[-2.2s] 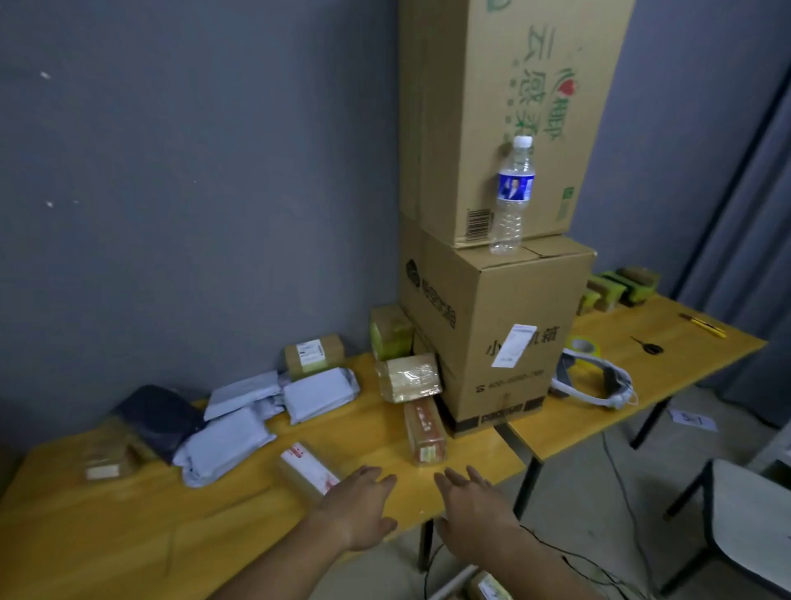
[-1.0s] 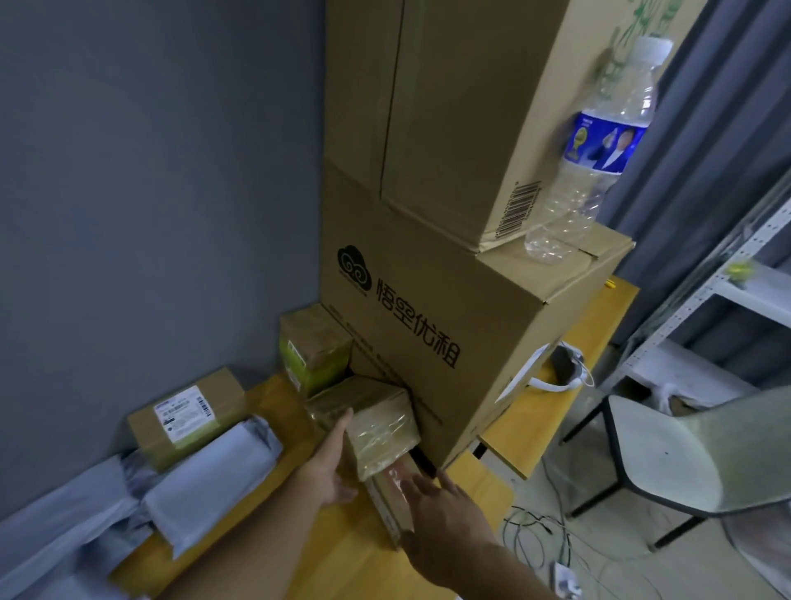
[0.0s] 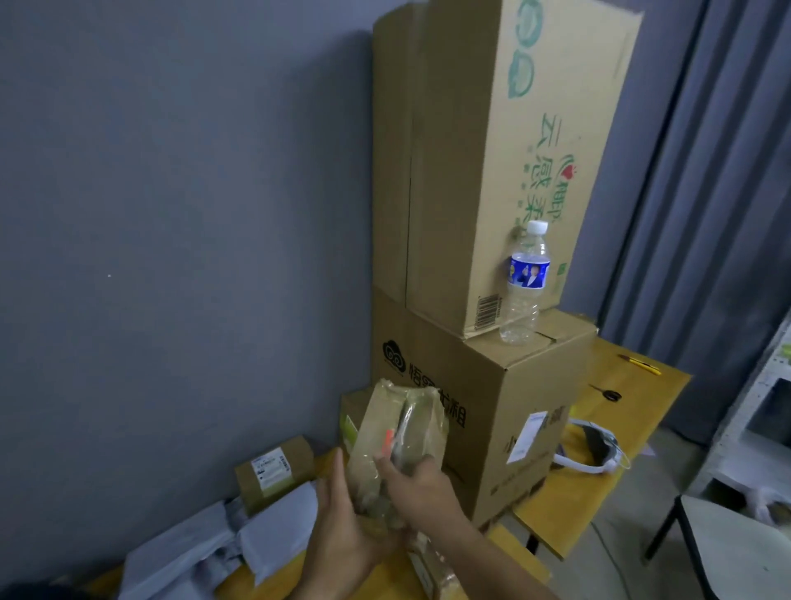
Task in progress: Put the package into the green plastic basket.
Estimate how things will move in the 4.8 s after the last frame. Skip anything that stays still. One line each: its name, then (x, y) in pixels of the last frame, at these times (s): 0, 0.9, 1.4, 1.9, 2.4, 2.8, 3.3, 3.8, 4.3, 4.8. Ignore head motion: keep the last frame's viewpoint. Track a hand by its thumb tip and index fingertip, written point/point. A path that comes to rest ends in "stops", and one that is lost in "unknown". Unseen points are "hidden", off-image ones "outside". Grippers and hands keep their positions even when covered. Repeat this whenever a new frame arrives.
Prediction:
taped cardboard box marked 5-1: (397, 448) (412, 474) (333, 443) (306, 437) (352, 453) (492, 516) outside hidden outside outside
left hand: (422, 541)/(337, 447) (364, 527)/(358, 491) (258, 528)/(287, 481) (220, 509)/(249, 453) (269, 519)/(300, 464) (411, 591)/(428, 511) outside unknown
right hand: (377, 449)/(402, 467) (452, 497)/(467, 486) (380, 467)/(355, 456) (322, 470)/(310, 459) (367, 496)/(358, 481) outside/(509, 559) outside unknown

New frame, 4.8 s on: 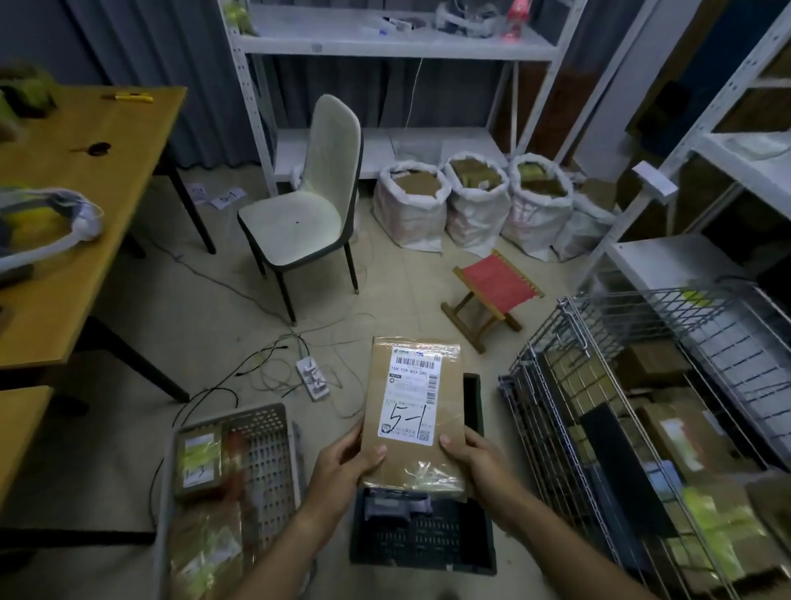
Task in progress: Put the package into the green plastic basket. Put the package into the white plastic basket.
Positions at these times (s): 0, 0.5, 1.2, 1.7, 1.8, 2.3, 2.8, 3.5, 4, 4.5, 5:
taped cardboard box marked 5-1: (414, 414) (425, 420) (394, 406) (397, 401) stops
left hand: (383, 453)/(378, 419) (407, 443)/(398, 424) (368, 445)/(372, 433) (366, 447)/(367, 431) (369, 445)/(368, 433) (392, 414)/(384, 402) (418, 408)/(390, 367) unknown
right hand: (440, 441)/(435, 425) (440, 436)/(435, 430) (404, 415)/(403, 413) (407, 409)/(407, 409) (408, 408)/(408, 409) (423, 413)/(423, 403) (451, 406)/(445, 362) outside unknown

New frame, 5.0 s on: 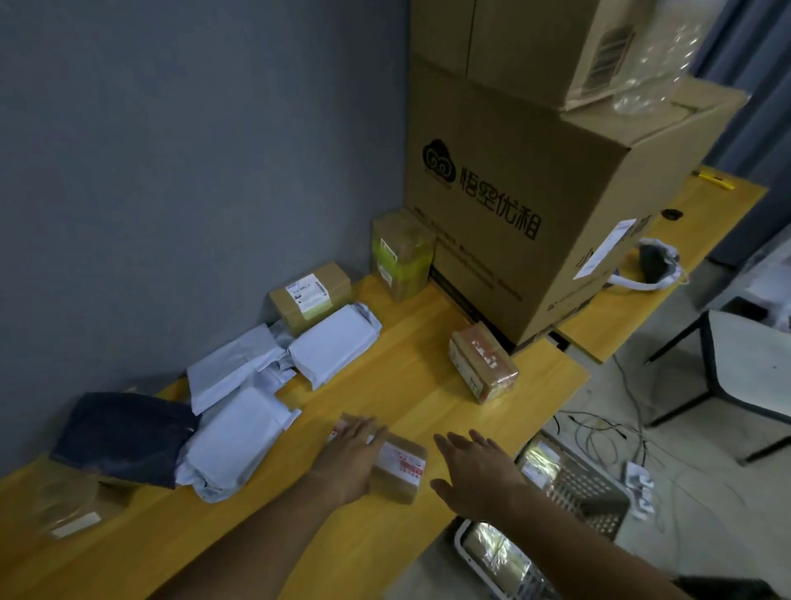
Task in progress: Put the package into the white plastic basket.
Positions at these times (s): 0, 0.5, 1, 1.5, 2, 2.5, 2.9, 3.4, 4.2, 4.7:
narrow cardboard box marked 1-2: (386, 461) (387, 441) (371, 343) (331, 284) (337, 266) (348, 218) (336, 195) (318, 168) (474, 240) outside
left hand: (366, 485)/(382, 421) (366, 436)/(398, 403) (331, 362)/(356, 319) (283, 250)/(275, 227) (282, 259)/(301, 270) (318, 258)/(344, 273) (273, 243)/(309, 238) (259, 223)/(289, 203) (416, 280)/(434, 266) outside
right hand: (431, 477)/(435, 425) (416, 457)/(436, 417) (395, 330)/(409, 351) (345, 290)/(355, 300) (384, 254)/(411, 260) (369, 233)/(359, 249) (384, 206)/(373, 192) (367, 165)/(359, 151) (509, 269)/(501, 235) outside

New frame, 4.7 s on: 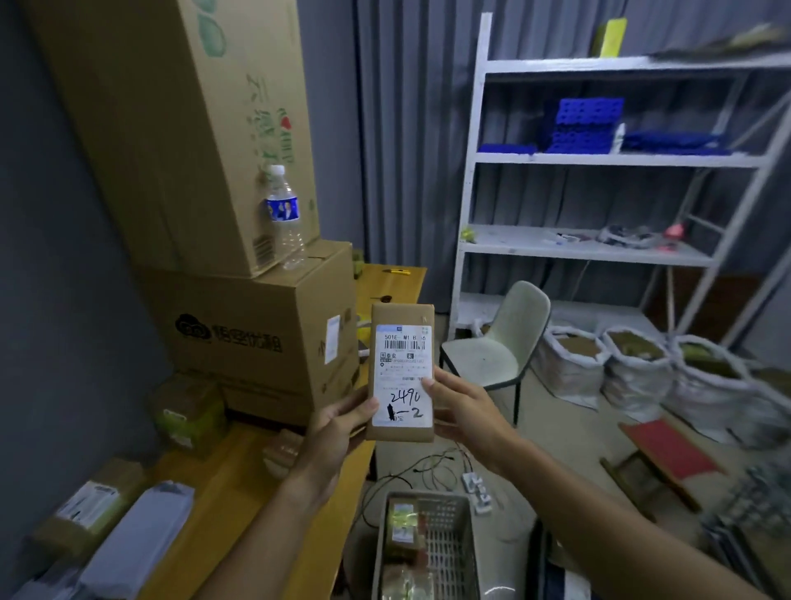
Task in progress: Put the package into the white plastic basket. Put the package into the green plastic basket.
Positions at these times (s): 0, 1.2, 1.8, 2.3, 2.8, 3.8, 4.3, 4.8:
narrow cardboard box marked 1-2: (402, 371) (432, 487) (410, 509) (395, 520) stops
left hand: (377, 405)/(384, 390) (422, 494)/(424, 489) (401, 514)/(405, 513) (385, 541)/(388, 532) (382, 544)/(389, 536) (424, 457)/(421, 462) (391, 459)/(365, 439) outside/(186, 575)
right hand: (425, 380)/(414, 366) (442, 477)/(438, 477) (418, 501)/(415, 501) (403, 513)/(401, 512) (406, 510)/(404, 513) (451, 442)/(445, 439) (411, 442)/(390, 420) (256, 552)/(230, 515)

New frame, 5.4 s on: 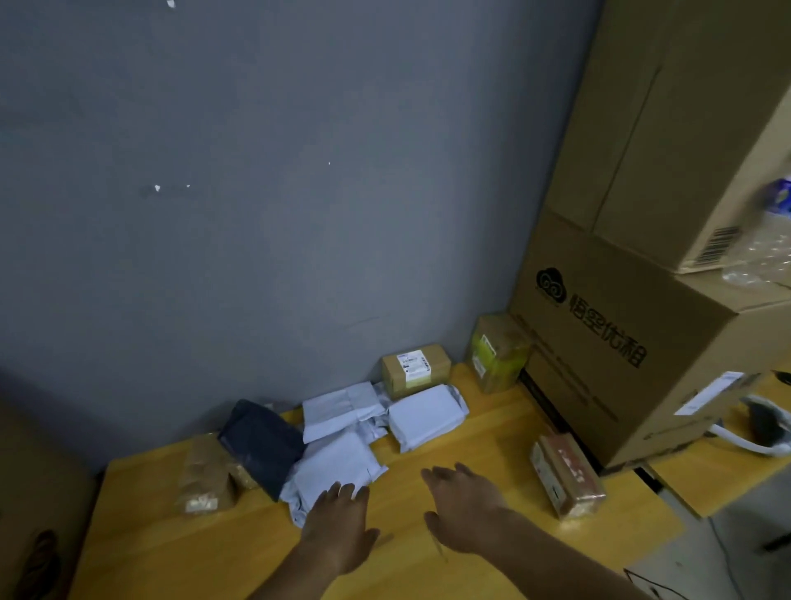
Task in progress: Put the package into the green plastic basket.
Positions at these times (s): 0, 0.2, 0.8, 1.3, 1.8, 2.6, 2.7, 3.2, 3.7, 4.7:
grey mailer bag marked 010: (331, 470) (331, 470) (331, 470) (351, 468) (360, 416) (445, 396) (437, 393) (484, 446) outside hidden
left hand: (381, 526)/(364, 485) (371, 505)/(354, 465) (356, 508)/(344, 449) (366, 458)/(347, 435) (343, 389)/(370, 403) (411, 391)/(415, 380) (398, 378)/(407, 378) (437, 426)/(449, 426) outside unknown
right hand: (425, 508)/(425, 463) (413, 490)/(411, 455) (404, 460)/(401, 437) (405, 450)/(412, 426) (373, 426)/(403, 459) (473, 396)/(468, 396) (469, 393)/(460, 396) (513, 463)/(508, 456) outside unknown

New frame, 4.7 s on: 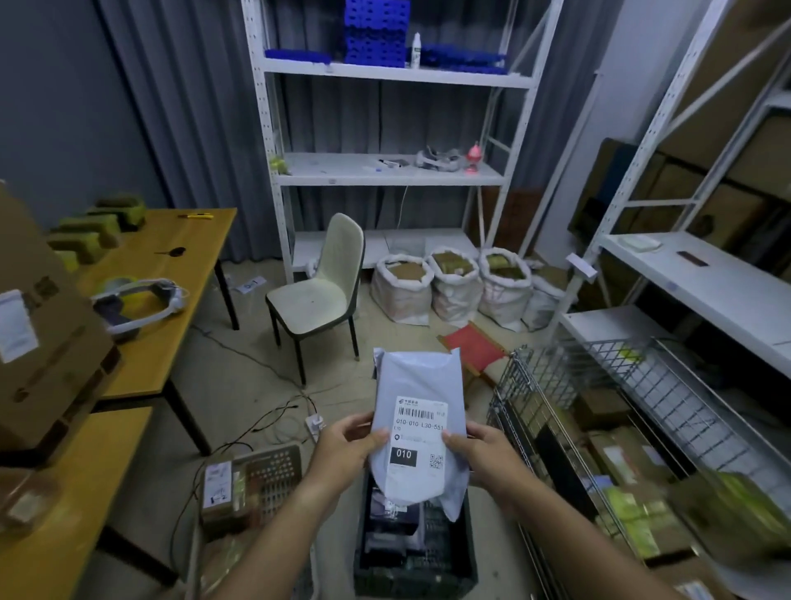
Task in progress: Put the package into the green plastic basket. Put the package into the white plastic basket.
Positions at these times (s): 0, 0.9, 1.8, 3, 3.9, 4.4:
grey mailer bag marked 010: (419, 429) (398, 454) (395, 493) (416, 453) hidden hidden
left hand: (387, 435)/(380, 417) (384, 465)/(384, 464) (398, 504)/(394, 507) (418, 449)/(407, 443) (325, 391)/(295, 373) outside
right hand: (445, 437)/(436, 431) (414, 445)/(409, 446) (454, 486)/(453, 480) (452, 447)/(451, 442) (353, 375)/(336, 352) (26, 577)/outside

